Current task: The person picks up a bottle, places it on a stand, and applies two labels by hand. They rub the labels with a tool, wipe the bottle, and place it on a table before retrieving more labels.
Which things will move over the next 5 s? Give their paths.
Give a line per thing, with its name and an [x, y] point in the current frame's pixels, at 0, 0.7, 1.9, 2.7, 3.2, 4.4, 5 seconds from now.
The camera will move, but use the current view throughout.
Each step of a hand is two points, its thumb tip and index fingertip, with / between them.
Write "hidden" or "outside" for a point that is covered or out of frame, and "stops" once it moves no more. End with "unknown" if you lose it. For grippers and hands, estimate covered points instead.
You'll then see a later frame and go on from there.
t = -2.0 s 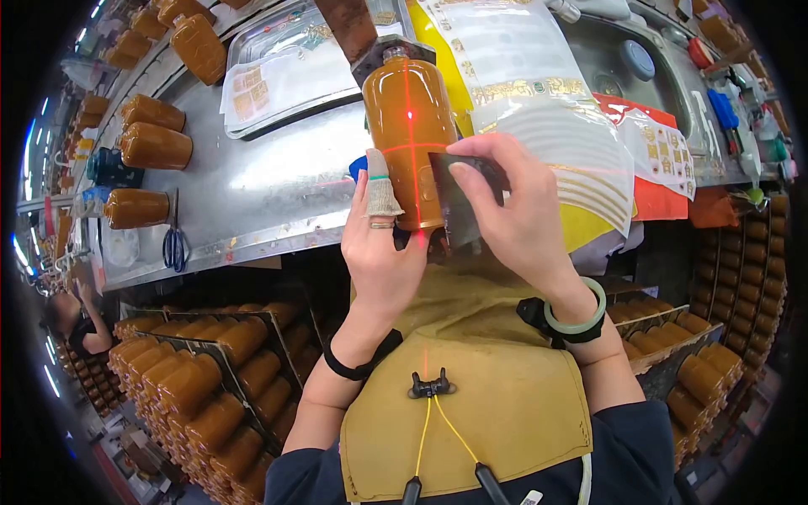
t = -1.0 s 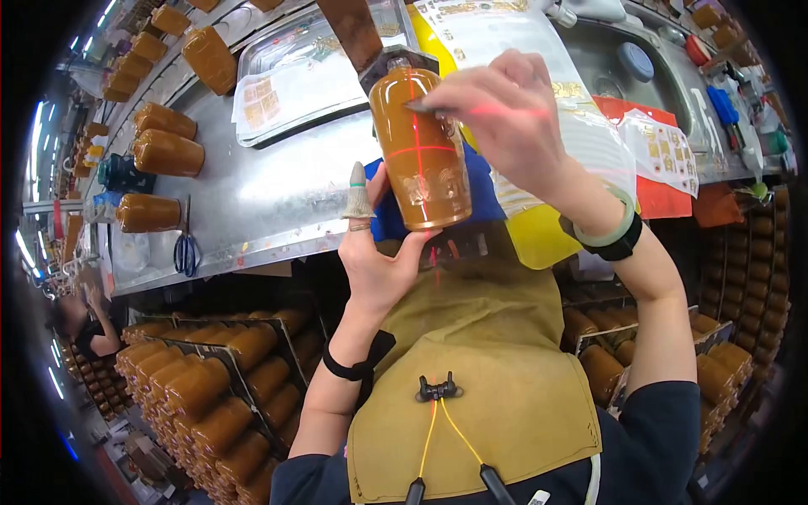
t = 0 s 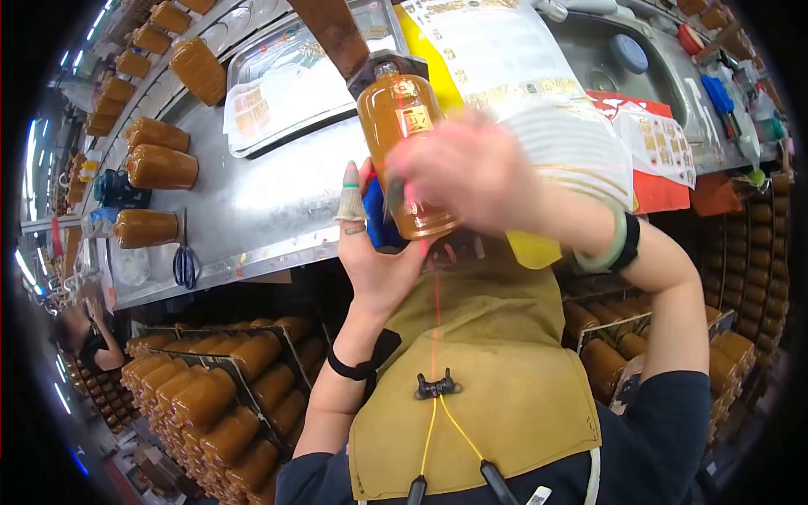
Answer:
dark flat scraper card: [395, 192] [446, 129] [485, 197] [507, 166] [366, 168] [507, 121] [465, 97]
square gold character decal: hidden hidden hidden hidden hidden [297, 57] [277, 68]
left hand: [434, 222]/[352, 165] [423, 221]/[363, 164] [410, 228]/[406, 212] [426, 212]/[429, 183] [438, 220]/[337, 166] [301, 69]/[291, 61] [278, 68]/[271, 60]
right hand: [427, 188]/[414, 176] [459, 130]/[449, 125] [488, 182]/[498, 164] [518, 159]/[520, 124] [388, 163]/[367, 149] [455, 121]/[496, 115] [433, 234]/[414, 206]

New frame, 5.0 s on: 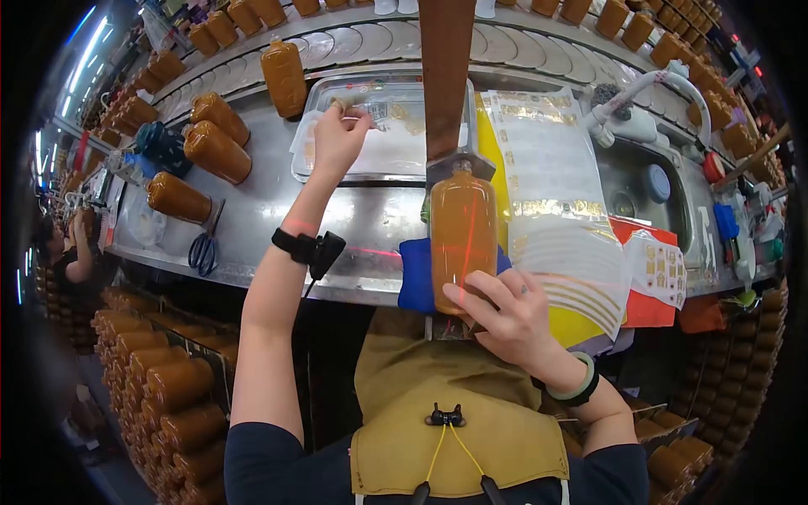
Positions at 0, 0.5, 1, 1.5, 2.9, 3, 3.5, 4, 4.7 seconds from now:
brown ceramic bottle: [463, 240] [469, 272] [469, 272] [469, 272] [468, 245] stops
dark flat scraper card: [532, 224] [511, 202] [522, 247] hidden [515, 247] [514, 247] [519, 253] [522, 251] [518, 210]
square gold character decal: [366, 116] [453, 212] [482, 266] [512, 230] [474, 225] [473, 224] [473, 225] [475, 229] [470, 222]
left hand: [368, 117]/[363, 106] [446, 223]/[440, 175] [472, 260]/[464, 218] [468, 314]/[416, 227] [466, 244]/[450, 204] [465, 245]/[448, 204] [461, 243]/[444, 202] [470, 240]/[452, 209] [470, 240]/[463, 217]
right hand: [464, 313]/[460, 288] [490, 203]/[457, 155] [487, 256]/[462, 234] [536, 227]/[529, 218] [475, 258]/[496, 221] [477, 257]/[497, 221] [478, 255]/[494, 223] [482, 255]/[493, 223] [474, 208]/[493, 189]

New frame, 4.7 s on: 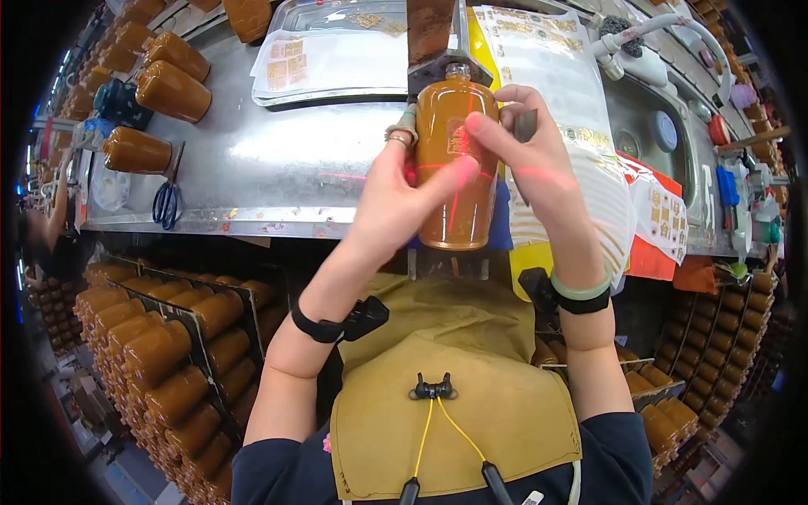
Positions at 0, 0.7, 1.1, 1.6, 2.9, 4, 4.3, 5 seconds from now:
dark flat scraper card: [524, 125] [521, 121] [522, 120] [526, 145] [511, 157] [482, 229] [483, 228] [551, 209]
square gold character decal: [463, 136] [460, 134] [461, 132] [463, 135] [463, 136] [464, 135] [464, 135] [482, 133]
left hand: [465, 156]/[455, 129] [475, 179]/[441, 128] [479, 177]/[443, 128] [465, 162]/[444, 124] [444, 157]/[433, 115] [450, 159]/[432, 119] [445, 159]/[433, 117] [460, 234]/[415, 149]
right hand: [469, 118]/[492, 99] [459, 122]/[487, 103] [461, 119]/[487, 105] [494, 93]/[491, 101] [483, 164]/[495, 136] [483, 217]/[482, 187] [483, 218]/[484, 189] [566, 199]/[568, 173]

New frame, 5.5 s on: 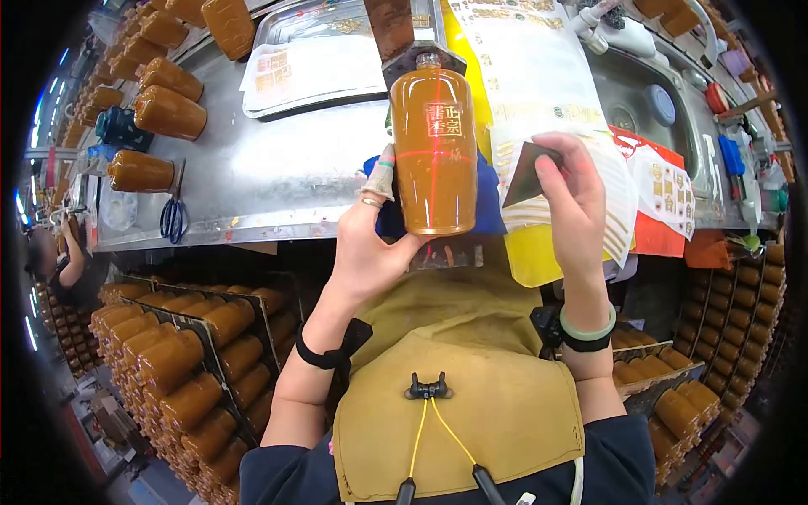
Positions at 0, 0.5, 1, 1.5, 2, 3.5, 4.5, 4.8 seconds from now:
dark flat scraper card: [530, 173] [498, 132] [497, 131] [500, 143] [493, 107] [441, 225] [442, 144] [393, 109]
left hand: [438, 231]/[395, 154] [431, 140]/[411, 103] [425, 136]/[406, 102] [413, 132]/[402, 101] [436, 151]/[401, 96] [445, 226]/[392, 147] [439, 226]/[395, 155] [439, 230]/[398, 158]
right hand: [540, 161]/[534, 140] [450, 128]/[466, 126] [447, 131]/[467, 123] [463, 114]/[465, 117] [507, 119]/[495, 84] [466, 234]/[450, 235] [481, 170]/[452, 158] [412, 114]/[403, 85]

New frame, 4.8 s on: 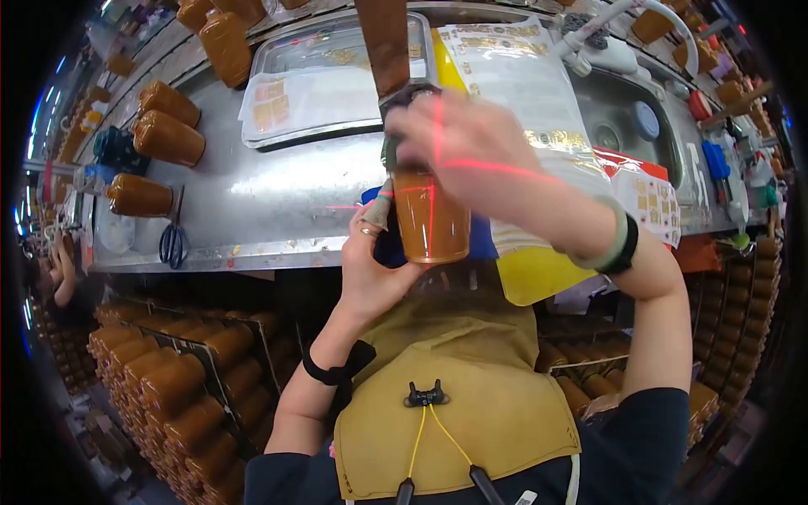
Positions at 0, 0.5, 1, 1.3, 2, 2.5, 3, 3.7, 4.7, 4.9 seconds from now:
brown ceramic bottle: [431, 181] [430, 182] [463, 232] [582, 309] outside outside hidden hidden hidden hidden
brown ceramic bottle: [226, 49] [226, 49] [226, 49] [226, 49] [226, 49] [226, 49] [226, 49] [218, 44] [434, 205] [435, 189]
dark flat scraper card: [393, 149] [497, 190] [608, 248] [659, 281] hidden hidden hidden hidden hidden hidden
left hand: [435, 257]/[396, 191] [352, 186]/[382, 148] [439, 209]/[445, 181] [557, 329]/[565, 206] [621, 330]/[654, 298] [636, 338]/[668, 320] [635, 343]/[659, 301] [245, 42]/[206, 57] [413, 191]/[416, 168] [421, 166]/[414, 153]
right hand: [410, 153]/[401, 126] [447, 155]/[437, 141] [487, 120]/[505, 95] [646, 295]/[649, 281] outside outside outside [739, 271]/[746, 257] [452, 232]/[470, 168] [455, 205]/[476, 153]

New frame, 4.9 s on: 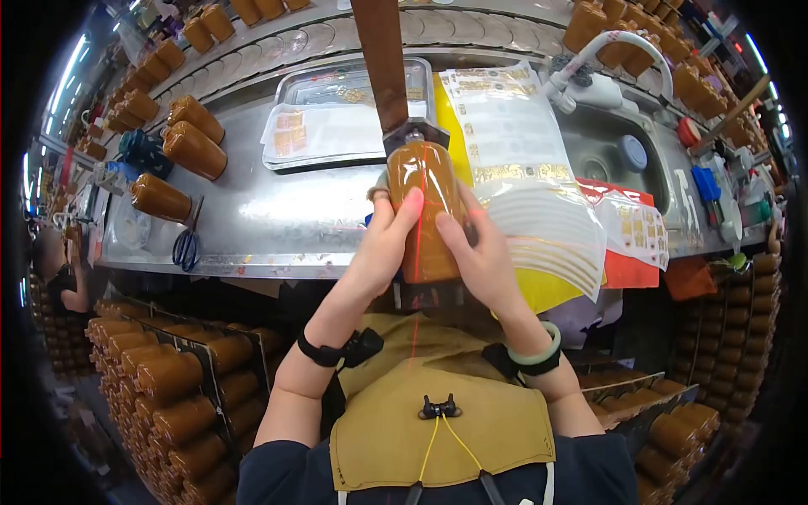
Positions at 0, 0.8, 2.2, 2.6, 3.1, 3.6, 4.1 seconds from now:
dark flat scraper card: hidden [538, 199] [476, 270] [474, 271] [474, 269] [494, 269] [491, 268]
left hand: [413, 188]/[410, 180] [425, 265]/[388, 203] [409, 265]/[387, 216] [408, 264]/[388, 217] [398, 271]/[380, 230] [406, 266]/[397, 272] [420, 264]/[418, 264]
right hand: [440, 220]/[461, 180] [515, 218]/[528, 176] [444, 269]/[453, 268] [442, 269]/[453, 269] [438, 267]/[455, 269] [460, 271]/[469, 272] [458, 269]/[467, 269]

